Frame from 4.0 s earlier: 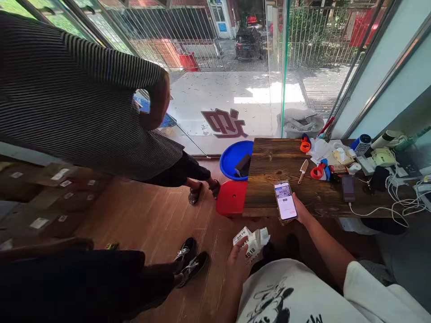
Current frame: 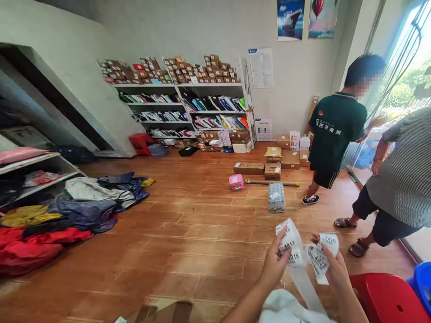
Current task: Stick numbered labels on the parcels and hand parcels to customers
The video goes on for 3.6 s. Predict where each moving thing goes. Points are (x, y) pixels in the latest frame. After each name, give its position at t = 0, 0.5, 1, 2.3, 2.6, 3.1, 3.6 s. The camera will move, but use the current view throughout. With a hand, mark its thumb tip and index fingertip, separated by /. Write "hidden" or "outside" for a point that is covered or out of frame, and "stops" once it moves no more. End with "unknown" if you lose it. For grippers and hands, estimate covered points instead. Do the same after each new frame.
strip of numbered labels: (302, 254) (244, 186) (194, 163) (186, 123) (192, 118) (208, 115) (216, 113)
left hand: (292, 249)/(288, 227) (218, 182)/(212, 178) (184, 163)/(179, 158) (185, 124)/(189, 123) (190, 117)/(192, 117) (209, 112)/(210, 115) (216, 111)/(217, 114)
right hand: (321, 245)/(316, 239) (275, 171)/(274, 173) (207, 159)/(209, 162) (185, 119)/(188, 121) (191, 116)/(194, 119) (209, 114)/(210, 116) (217, 112)/(217, 114)

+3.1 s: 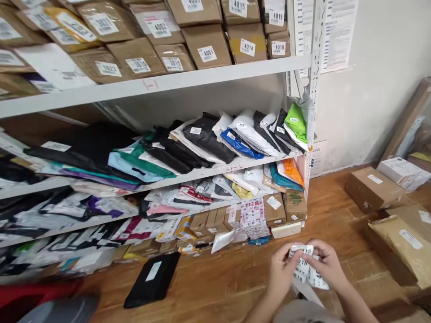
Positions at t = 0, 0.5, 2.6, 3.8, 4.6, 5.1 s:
strip of numbered labels: (304, 267) (283, 194) (278, 186) (277, 185) (275, 189) (273, 190)
left hand: (303, 251)/(304, 248) (280, 186)/(283, 195) (282, 170)/(285, 170) (283, 177)/(284, 176) (276, 183)/(278, 184) (274, 183)/(277, 184)
right hand: (303, 257)/(305, 256) (283, 189)/(286, 194) (281, 181)/(280, 185) (281, 178)/(279, 182) (278, 180)/(277, 186) (277, 182)/(276, 188)

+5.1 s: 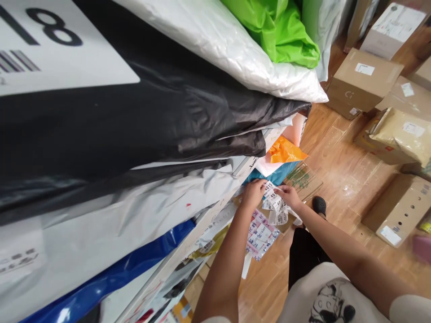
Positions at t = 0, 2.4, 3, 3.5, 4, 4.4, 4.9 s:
strip of numbered labels: (275, 203) (285, 180) (280, 205) (281, 212) (271, 202) (272, 202) (282, 193)
left hand: (263, 187)/(268, 182) (259, 177)/(264, 171) (267, 173)/(262, 166) (262, 178)/(254, 171) (257, 187)/(260, 185) (261, 186)/(260, 187) (260, 175)/(265, 167)
right hand: (272, 190)/(274, 193) (283, 167)/(283, 166) (271, 182)/(275, 184) (282, 193)/(288, 198) (265, 186)/(269, 191) (266, 188)/(275, 195) (282, 183)/(280, 181)

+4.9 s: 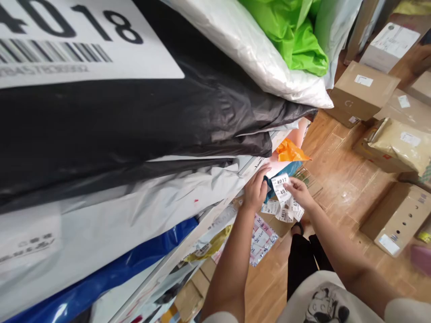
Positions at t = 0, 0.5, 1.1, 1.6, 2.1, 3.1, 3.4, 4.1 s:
strip of numbered labels: (284, 196) (276, 196) (276, 199) (281, 207) (295, 194) (282, 194) (283, 194) (314, 216)
orange mailer bag: (290, 152) (290, 152) (290, 152) (290, 152) (287, 155) (282, 159) stops
left hand: (263, 177)/(267, 170) (267, 169)/(265, 171) (263, 170)/(262, 174) (262, 176)/(258, 174) unknown
right hand: (283, 186)/(281, 184) (268, 175)/(270, 175) (267, 171)/(273, 181) (276, 188)/(281, 195) (292, 184)/(291, 184) (278, 178)/(277, 186) (283, 178)/(287, 192) (319, 201)/(317, 210)

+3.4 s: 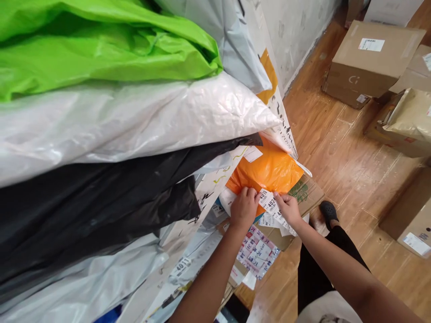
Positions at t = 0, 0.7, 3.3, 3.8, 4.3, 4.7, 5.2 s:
strip of numbered labels: (275, 211) (313, 237) hidden hidden hidden hidden hidden
left hand: (259, 192)/(255, 196) (260, 197)/(265, 187) unknown
right hand: (273, 193)/(280, 207) (318, 219)/(318, 226) unknown

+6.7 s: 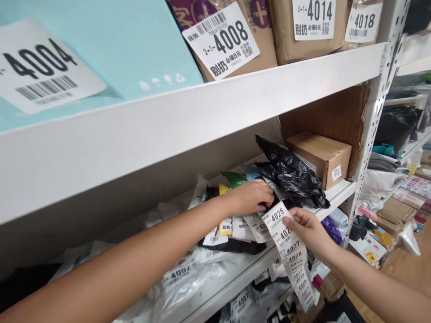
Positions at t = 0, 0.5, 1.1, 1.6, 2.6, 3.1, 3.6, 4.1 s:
strip of numbered labels: (291, 253) (287, 250) (304, 249) (301, 232) (311, 245) (305, 230) (312, 238) (310, 237)
crumpled black plastic parcel: (293, 175) (293, 175) (293, 175) (293, 175) (296, 163) stops
left hand: (266, 208)/(267, 209) (275, 204)/(270, 204) (273, 206)/(274, 195) (275, 216)/(281, 194) (278, 187)/(297, 183) (284, 194)/(285, 196) (290, 192)/(287, 193) unknown
right hand: (283, 218)/(285, 226) (279, 208)/(289, 223) (289, 228)/(302, 233) (297, 218)/(306, 223) (302, 221)/(303, 228) (302, 188)/(304, 198) (297, 191)/(308, 201) (296, 197)/(307, 206)

